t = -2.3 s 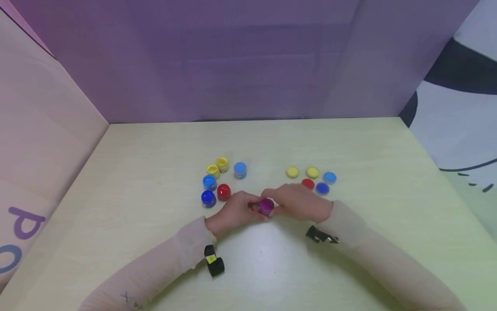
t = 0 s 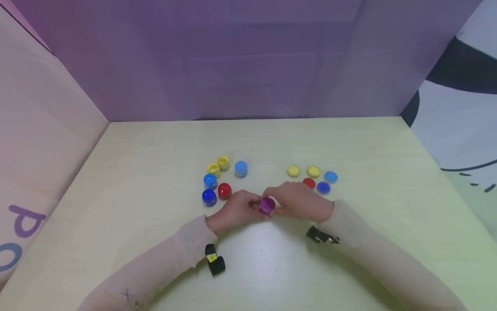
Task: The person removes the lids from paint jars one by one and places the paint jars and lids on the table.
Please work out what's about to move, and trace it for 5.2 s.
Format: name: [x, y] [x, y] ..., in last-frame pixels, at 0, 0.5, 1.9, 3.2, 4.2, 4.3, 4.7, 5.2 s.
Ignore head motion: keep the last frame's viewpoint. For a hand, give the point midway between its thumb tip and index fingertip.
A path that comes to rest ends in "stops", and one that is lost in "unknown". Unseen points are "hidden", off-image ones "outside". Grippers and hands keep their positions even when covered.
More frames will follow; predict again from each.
purple paint jar: [265, 210] [264, 208] [265, 208] [245, 213] [215, 213] stops
purple jar lid: [267, 205] [267, 203] [267, 202] [300, 200] [316, 198] [317, 198] [316, 197] hidden
left hand: [273, 211] [272, 209] [273, 212] [252, 218] [220, 216] stops
right hand: [267, 209] [269, 209] [267, 205] [301, 203] [319, 200] [318, 200] [315, 198] [298, 195]

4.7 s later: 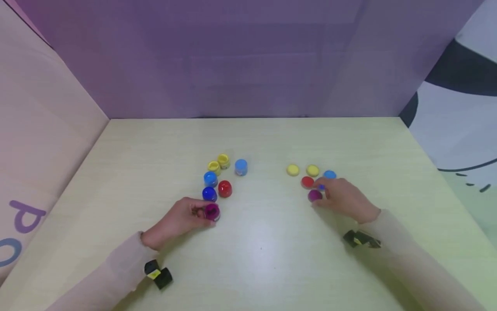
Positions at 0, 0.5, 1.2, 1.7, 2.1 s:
right hand: [314, 196] [297, 194] [258, 172] [245, 167] [242, 167]

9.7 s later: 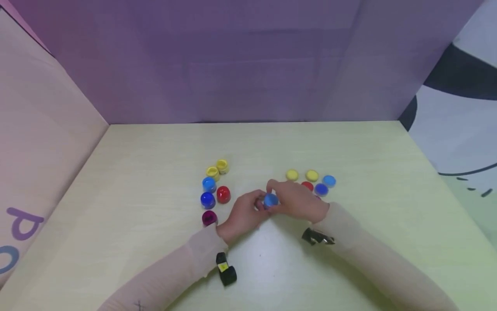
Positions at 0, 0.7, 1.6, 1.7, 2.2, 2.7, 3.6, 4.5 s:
light blue paint jar: [269, 205] [269, 204] [269, 205] [269, 205] [269, 205] [270, 205] [269, 205] [257, 207]
light blue jar lid: [271, 200] [271, 199] [270, 200] [270, 199] [270, 200] [270, 200] [270, 199] [290, 200]
left hand: [274, 204] [273, 205] [273, 205] [273, 205] [274, 206] [274, 205] [274, 205] [262, 209]
right hand: [268, 203] [270, 203] [271, 204] [271, 203] [271, 201] [270, 201] [272, 202] [292, 201]

